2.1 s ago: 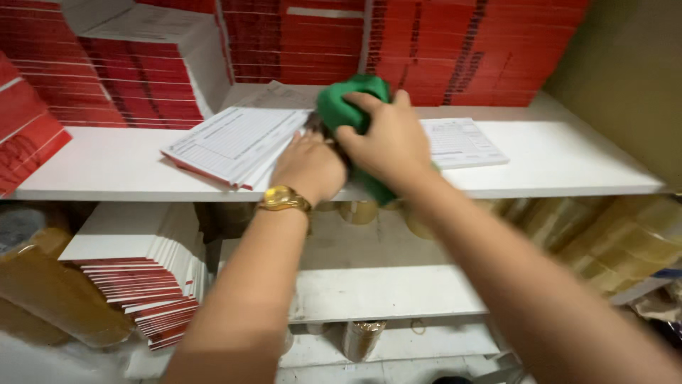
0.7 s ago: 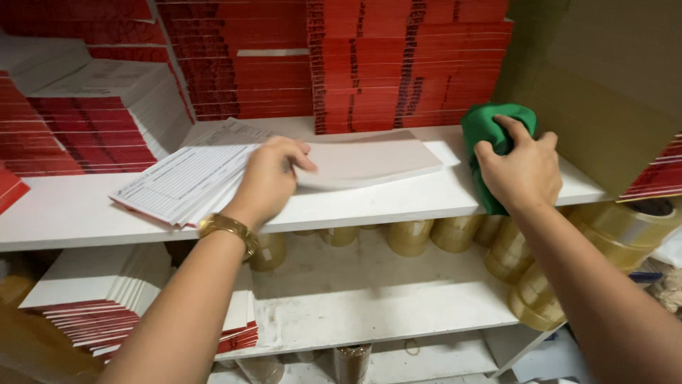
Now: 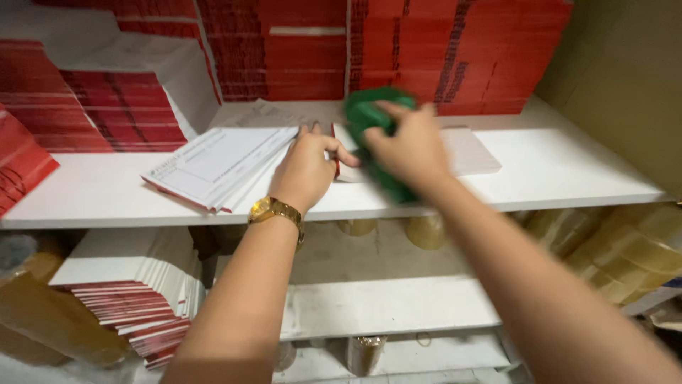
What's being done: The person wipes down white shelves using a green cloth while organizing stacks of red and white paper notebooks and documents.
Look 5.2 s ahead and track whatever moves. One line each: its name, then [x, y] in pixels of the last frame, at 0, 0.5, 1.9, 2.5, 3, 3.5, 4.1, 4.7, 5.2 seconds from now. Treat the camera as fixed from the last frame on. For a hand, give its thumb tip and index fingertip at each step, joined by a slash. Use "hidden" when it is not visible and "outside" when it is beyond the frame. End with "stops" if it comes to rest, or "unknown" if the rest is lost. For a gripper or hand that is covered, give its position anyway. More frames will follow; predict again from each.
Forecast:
green cloth: [375, 128] [372, 131] [567, 121] [584, 108] [569, 121] [570, 121] [573, 123] [567, 121] [447, 136]
printed form pad with gray back: [448, 153] [447, 154] [444, 148] [597, 88] outside outside outside outside outside
left hand: [332, 165]/[357, 165] [334, 164]/[357, 168] [350, 163]/[367, 155] [482, 30]/outside outside outside outside [477, 55]/outside [271, 152]/[221, 145]
right hand: [370, 132]/[376, 106] [363, 141]/[366, 111] [561, 121]/[573, 99] [566, 120]/[572, 98] [568, 121]/[569, 98] [570, 119]/[571, 97] [571, 120]/[574, 96] [566, 119]/[573, 98] [439, 143]/[443, 114]

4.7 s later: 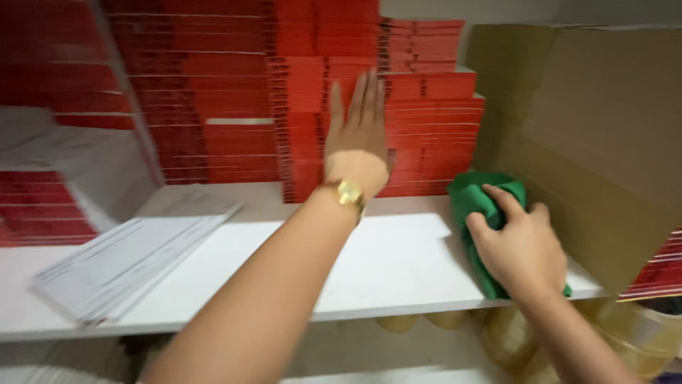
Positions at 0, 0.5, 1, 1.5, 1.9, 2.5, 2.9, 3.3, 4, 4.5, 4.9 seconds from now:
green cloth: [482, 213] [357, 232] [235, 259] [466, 239] [471, 242] [283, 209] [403, 214] [269, 226] [270, 224] [347, 215] [326, 218]
printed form pad with white back: [133, 256] [133, 256] [95, 266] [171, 302] [264, 298] [171, 319] stops
left hand: [395, 148]/[382, 83] [163, 255]/[119, 244] [146, 291]/[79, 256] [227, 317]/[190, 252] [294, 259]/[286, 222] [260, 252]/[261, 230] [255, 253]/[256, 231] stops
right hand: [476, 214]/[488, 189] [344, 242]/[357, 208] [222, 270]/[233, 230] [460, 234]/[467, 205] [464, 243]/[475, 212] [275, 220]/[281, 185] [394, 217]/[407, 188] [260, 243]/[266, 206] [257, 248]/[266, 211] [335, 228]/[343, 201] [321, 225]/[328, 200]

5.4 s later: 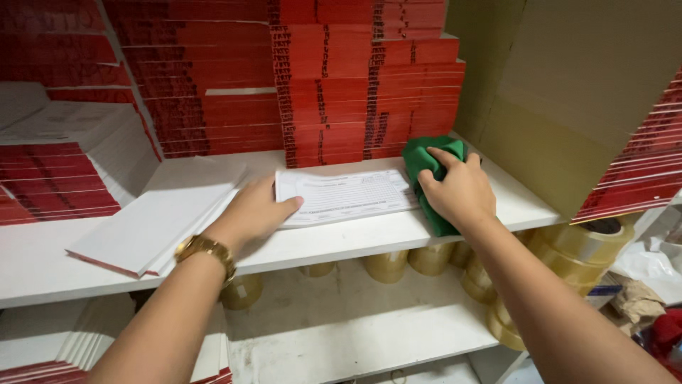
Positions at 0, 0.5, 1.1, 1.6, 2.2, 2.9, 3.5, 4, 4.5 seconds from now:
green cloth: [429, 169] [466, 166] [392, 146] [407, 168] [386, 173] [410, 172] [448, 166] [448, 163] [457, 166]
printed form pad with white back: [350, 194] [348, 178] [312, 209] [292, 211] [302, 212] [325, 209] [370, 180] [510, 102] outside
left hand: [306, 205]/[294, 183] [293, 159]/[304, 154] [271, 214]/[299, 220] [272, 217]/[296, 225] [270, 215]/[293, 225] [275, 214]/[292, 212] [302, 192]/[314, 191] [433, 13]/[463, 1] outside
right hand: [423, 175]/[428, 151] [459, 172]/[469, 149] [388, 151]/[390, 119] [399, 169]/[407, 149] [381, 177]/[385, 152] [404, 174]/[409, 153] [447, 165]/[452, 145] [456, 165]/[461, 140] [459, 164]/[459, 142]

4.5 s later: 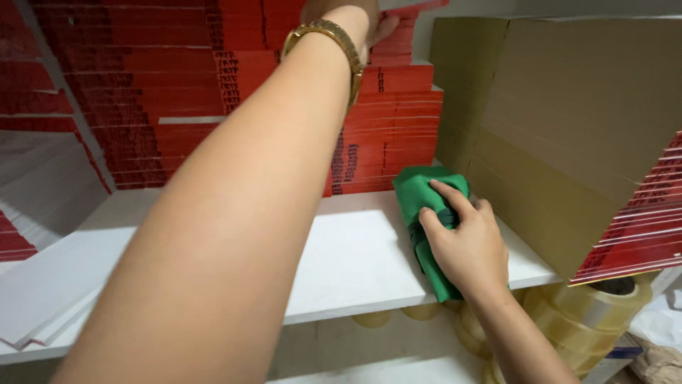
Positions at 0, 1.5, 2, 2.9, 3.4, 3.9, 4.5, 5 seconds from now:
green cloth: [428, 211] [425, 211] [383, 218] [351, 234] [439, 235] [178, 238] [398, 214] [220, 229]
printed form pad with white back: [410, 9] [374, 9] [374, 9] hidden hidden hidden hidden hidden
white pad with red spine: [59, 267] [59, 267] [59, 267] [46, 312] [215, 280] [189, 287] stops
left hand: [403, 17]/[357, 25] [347, 89]/[349, 41] [41, 217]/[46, 223] [72, 361]/[35, 307] [218, 286]/[220, 199] [182, 278]/[194, 246] [189, 271]/[181, 245] [198, 273]/[191, 240]
right hand: [428, 211]/[432, 183] [427, 212]/[434, 185] [375, 226]/[383, 196] [342, 237]/[353, 203] [434, 236]/[444, 204] [170, 242]/[184, 213] [389, 221]/[395, 193] [218, 235]/[221, 206]

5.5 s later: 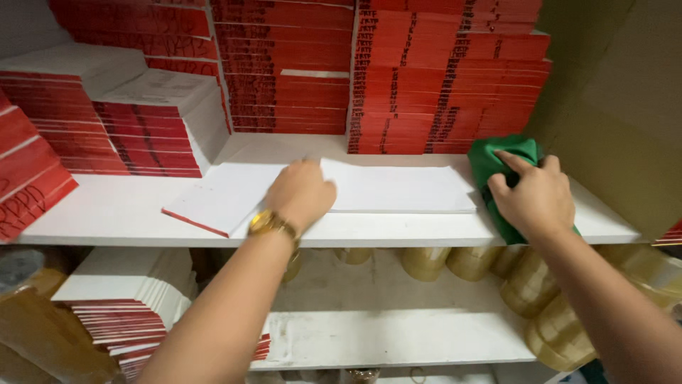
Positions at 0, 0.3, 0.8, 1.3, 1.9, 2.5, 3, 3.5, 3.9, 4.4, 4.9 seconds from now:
green cloth: [501, 173] [504, 172] [507, 172] [407, 143] [481, 175] [510, 169] [514, 169] stops
white pad with red spine: [396, 188] [415, 170] [401, 188] [378, 185] [382, 185] [465, 151] outside outside outside outside outside
left hand: [319, 185]/[317, 179] [352, 127]/[360, 116] [300, 190]/[323, 192] [311, 191]/[322, 194] [308, 191]/[320, 194] [359, 148]/[384, 144] [488, 4]/[489, 10] outside/[477, 7] outside [497, 28]/outside [520, 48]/outside
right hand: [499, 174]/[499, 152] [503, 174]/[502, 152] [503, 176]/[505, 153] [405, 155]/[403, 128] [481, 168]/[482, 151] [511, 169]/[511, 151] [525, 161]/[513, 147] [529, 158]/[518, 145] stops

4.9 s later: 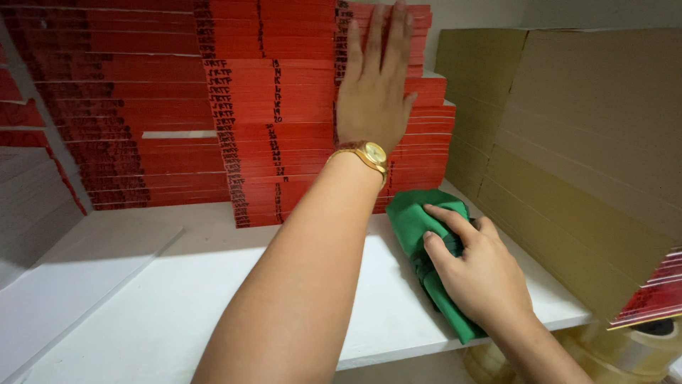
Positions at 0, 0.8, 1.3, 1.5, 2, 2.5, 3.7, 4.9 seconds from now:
green cloth: [424, 243] [428, 244] [423, 244] [383, 253] [99, 350] [462, 262] [412, 239] [411, 247]
white pad with red spine: [69, 293] [69, 293] [69, 293] [69, 293] [56, 300] [226, 302] [247, 293] [291, 281]
left hand: [414, 95]/[411, 15] [422, 99]/[403, 20] [291, 204]/[293, 144] [124, 273]/[94, 263] [34, 345]/outside [166, 383]/[161, 255] [144, 306]/[150, 274] [228, 278]/[208, 266]
right hand: [433, 235]/[428, 210] [433, 235]/[430, 208] [424, 240]/[427, 212] [376, 254]/[382, 220] [90, 370]/[108, 304] [460, 261]/[469, 228] [403, 241]/[413, 213] [405, 255]/[408, 224]

